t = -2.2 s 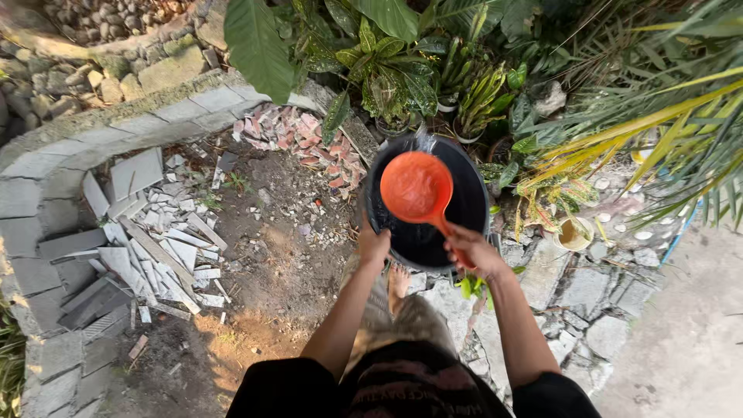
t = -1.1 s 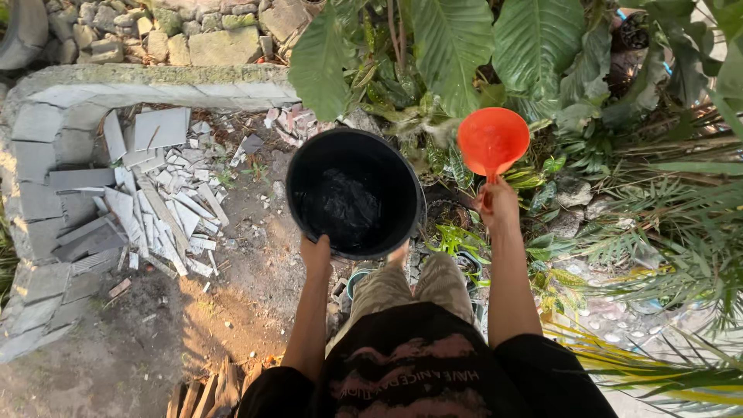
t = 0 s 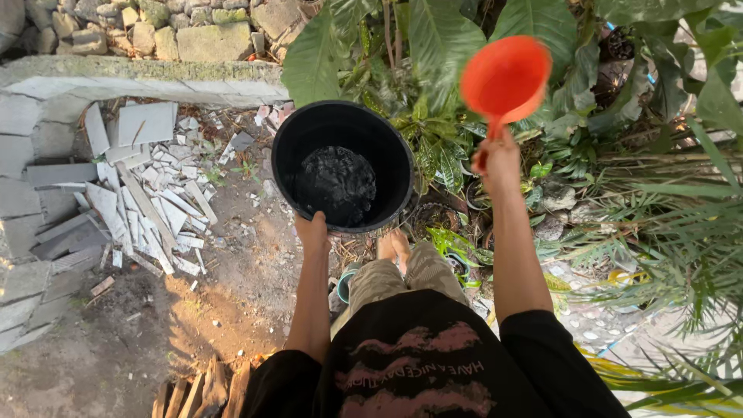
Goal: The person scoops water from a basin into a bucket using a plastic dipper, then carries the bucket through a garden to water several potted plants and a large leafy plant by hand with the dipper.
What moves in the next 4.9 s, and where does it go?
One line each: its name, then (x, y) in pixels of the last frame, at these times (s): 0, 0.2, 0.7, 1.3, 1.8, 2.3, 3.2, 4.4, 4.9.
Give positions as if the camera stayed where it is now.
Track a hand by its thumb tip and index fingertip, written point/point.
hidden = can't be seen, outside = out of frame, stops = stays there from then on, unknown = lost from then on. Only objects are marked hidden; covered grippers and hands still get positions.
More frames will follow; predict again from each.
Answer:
black plastic bucket: (342, 166) (346, 167) (355, 176) (343, 153) (341, 119) (353, 99) (403, 111) (459, 50) (445, 36)
orange plastic dipper: (506, 80) (404, 129) (352, 185) (382, 115) (478, 43) outside (394, 121) (552, 168) (545, 161)
left hand: (322, 216)/(309, 201) (325, 214)/(312, 198) (326, 223)/(305, 203) (322, 199)/(307, 184) (318, 159)/(300, 143) (326, 137)/(307, 119) (358, 143)/(337, 118) (407, 82)/(394, 63) (415, 64)/(410, 64)
right hand: (490, 144)/(507, 122) (432, 198)/(435, 171) (366, 206)/(369, 199) (411, 176)/(401, 163) (469, 92)/(469, 86) (460, 47)/(472, 28) (409, 150)/(410, 142) (531, 220)/(532, 204) (523, 209)/(524, 198)

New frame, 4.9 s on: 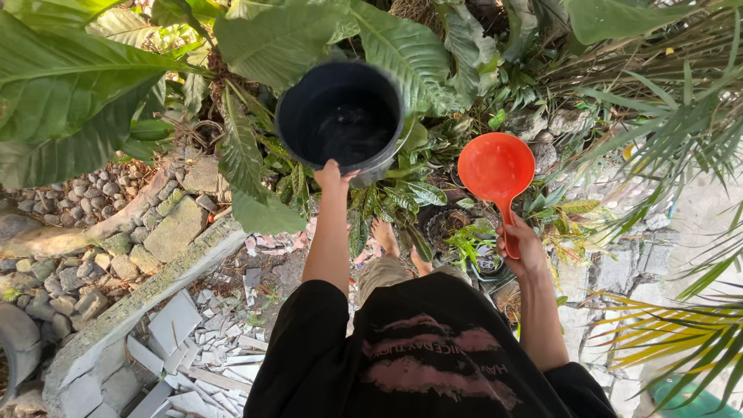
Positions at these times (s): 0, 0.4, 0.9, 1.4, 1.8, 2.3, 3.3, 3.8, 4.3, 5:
black plastic bucket: (340, 118) (299, 163) (318, 170) (366, 169) (379, 188) (363, 190) (401, 179) (373, 184) (358, 183) (325, 218)
orange plastic dipper: (496, 168) (474, 135) (486, 55) (366, 164) (356, 199) (447, 89) (381, 202) (500, 132) (547, 194) (482, 101)
left hand: (335, 158)/(331, 157) (294, 195)/(271, 199) (308, 204)/(289, 193) (347, 214)/(315, 204) (354, 229)/(324, 215) (346, 231)/(317, 223) (367, 220)/(342, 198) (351, 221)/(321, 207) (341, 222)/(315, 210) (317, 259)/(289, 250)
right hand: (509, 223)/(503, 207) (480, 178)/(474, 168) (471, 142)/(494, 114) (397, 200)/(389, 180) (397, 216)/(393, 222) (447, 172)/(461, 141) (416, 219)/(410, 220) (496, 192)/(487, 188) (541, 214)/(538, 214) (466, 177)/(485, 154)

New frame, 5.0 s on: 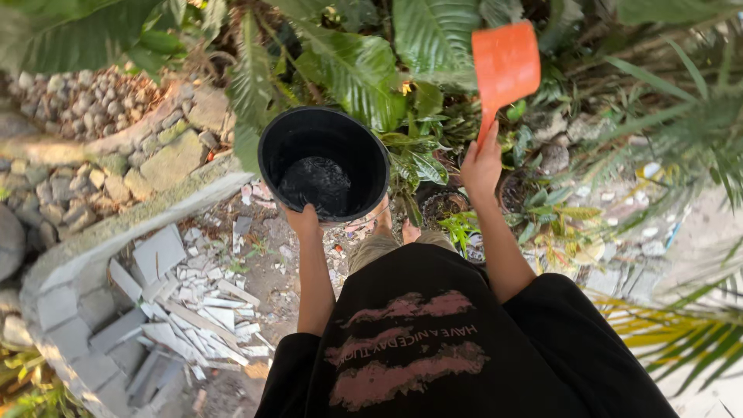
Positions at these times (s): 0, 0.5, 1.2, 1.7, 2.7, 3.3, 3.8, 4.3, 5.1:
black plastic bucket: (324, 165) (331, 169) (333, 174) (323, 153) (354, 148) (351, 171) (323, 178) (304, 170) (229, 186)
orange plastic dipper: (506, 65) (323, 165) (335, 161) (469, 168) (410, 118) (328, 177) (455, 123) (392, 50) (336, 156)
left hand: (309, 204)/(283, 190) (315, 214)/(280, 206) (321, 212)/(286, 206) (314, 198)/(285, 188) (336, 191)/(303, 182) (336, 211)/(302, 199) (318, 217)/(284, 219) (304, 215)/(271, 216) (259, 236)/(207, 230)
right hand: (473, 145)/(498, 123) (358, 187)/(347, 173) (398, 178)/(386, 177) (489, 198)/(479, 193) (431, 179)/(435, 155) (367, 181)/(363, 184) (494, 157)/(477, 149) (390, 80)/(393, 81) (371, 181)/(367, 173)

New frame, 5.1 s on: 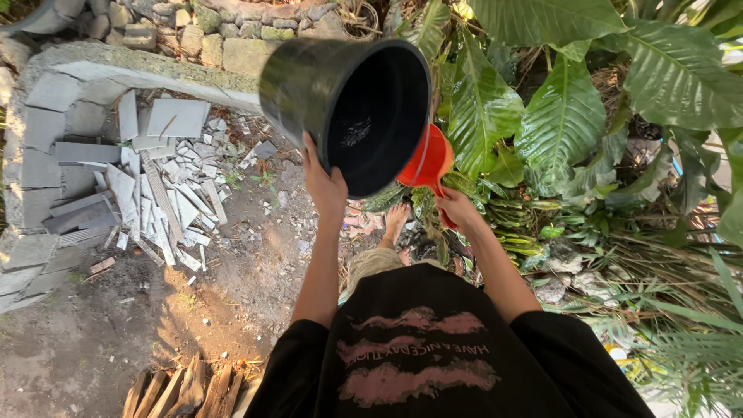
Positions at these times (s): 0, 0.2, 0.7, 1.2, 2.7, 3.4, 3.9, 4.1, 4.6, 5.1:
black plastic bucket: (346, 114) (339, 92) (349, 76) (349, 65) (361, 126) (352, 149) (349, 144) (350, 141) (353, 128) (310, 94)
orange plastic dipper: (425, 157) (412, 150) (405, 151) (396, 150) (518, 57) (510, 200) (460, 16) outside (462, 43) (417, 122)
left hand: (331, 172)/(302, 134) (326, 159)/(297, 118) (339, 156)/(318, 111) (340, 157)/(328, 116) (340, 166)/(319, 150) (335, 184)/(317, 167) (334, 183)/(315, 171) (336, 180)/(314, 169) (331, 168)/(304, 159) (315, 146)/(282, 112)
right hand: (438, 198)/(436, 189) (426, 191)/(424, 180) (419, 188)/(415, 180) (415, 189)/(409, 182) (517, 89)/(516, 91) (515, 219)/(508, 222) (450, 48)/(450, 59) outside (464, 104)/(466, 94) (432, 167)/(430, 155)

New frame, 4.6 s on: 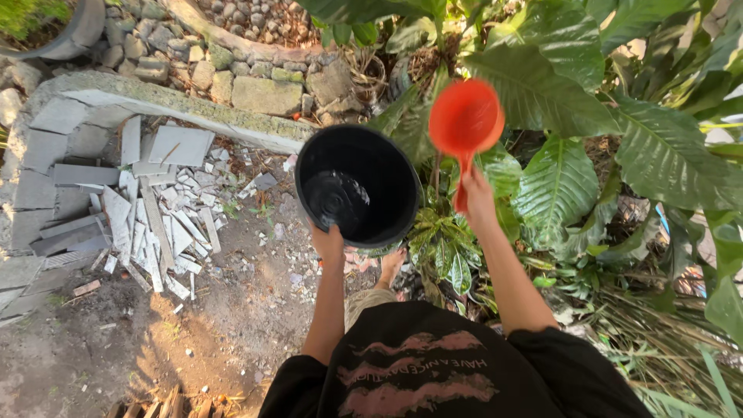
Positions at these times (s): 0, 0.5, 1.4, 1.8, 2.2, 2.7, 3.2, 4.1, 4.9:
black plastic bucket: (358, 186) (321, 165) (348, 123) (342, 131) (320, 165) (345, 181) (346, 179) (340, 115) (395, 153)
orange plastic dipper: (467, 118) (419, 184) (392, 194) (397, 202) (453, 180) (475, 22) (512, 6) (398, 181) (430, 226)
left hand: (334, 224)/(307, 212) (322, 212)/(293, 183) (341, 213)/(337, 180) (328, 211)/(311, 177) (308, 215)/(293, 201) (328, 222)/(312, 209) (328, 220)/(314, 208) (331, 204)/(313, 169) (362, 210)/(349, 179)
right hand: (466, 175)/(468, 163) (432, 228)/(430, 215) (410, 226)/(405, 217) (421, 239)/(417, 222) (475, 225)/(468, 224) (445, 84)/(465, 59) (468, 90)/(487, 65) (415, 220)/(410, 207) (450, 270)/(445, 271)

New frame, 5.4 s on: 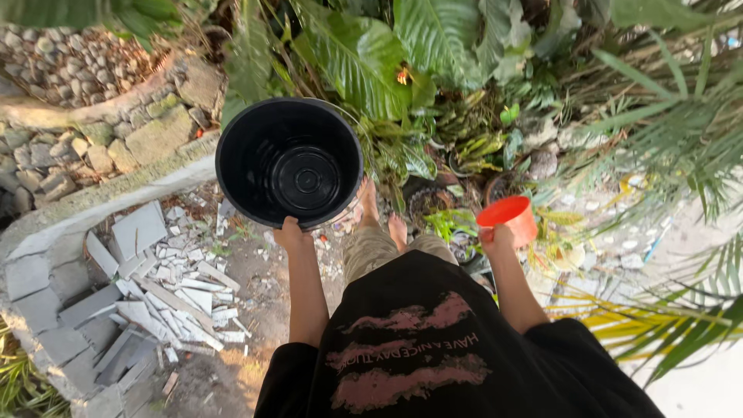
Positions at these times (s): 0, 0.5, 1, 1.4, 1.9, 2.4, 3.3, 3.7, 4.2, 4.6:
black plastic bucket: (289, 164) (294, 183) (321, 213) (353, 236) (376, 279) (385, 270) (458, 314) (476, 332) (523, 372) (560, 402)
orange plastic dipper: (507, 221) (484, 116) (407, 148) (366, 254) (376, 276) (394, 282) (473, 326) (500, 351) (558, 402) outside
left hand: (294, 217)/(279, 205) (298, 238)/(282, 228) (321, 265)/(308, 256) (344, 284)/(332, 277) (367, 323)/(361, 314) (373, 320)/(363, 311) (434, 362)/(417, 343) (448, 375)/(436, 355) (484, 404)/(479, 379) (515, 414)/(519, 393)
right hand: (495, 211)/(495, 208) (473, 167)/(472, 158) (444, 220)/(440, 187) (417, 304)/(409, 278) (413, 320)/(410, 295) (431, 320)/(425, 296) (504, 371)/(502, 346) (523, 396)/(522, 374) outside outside

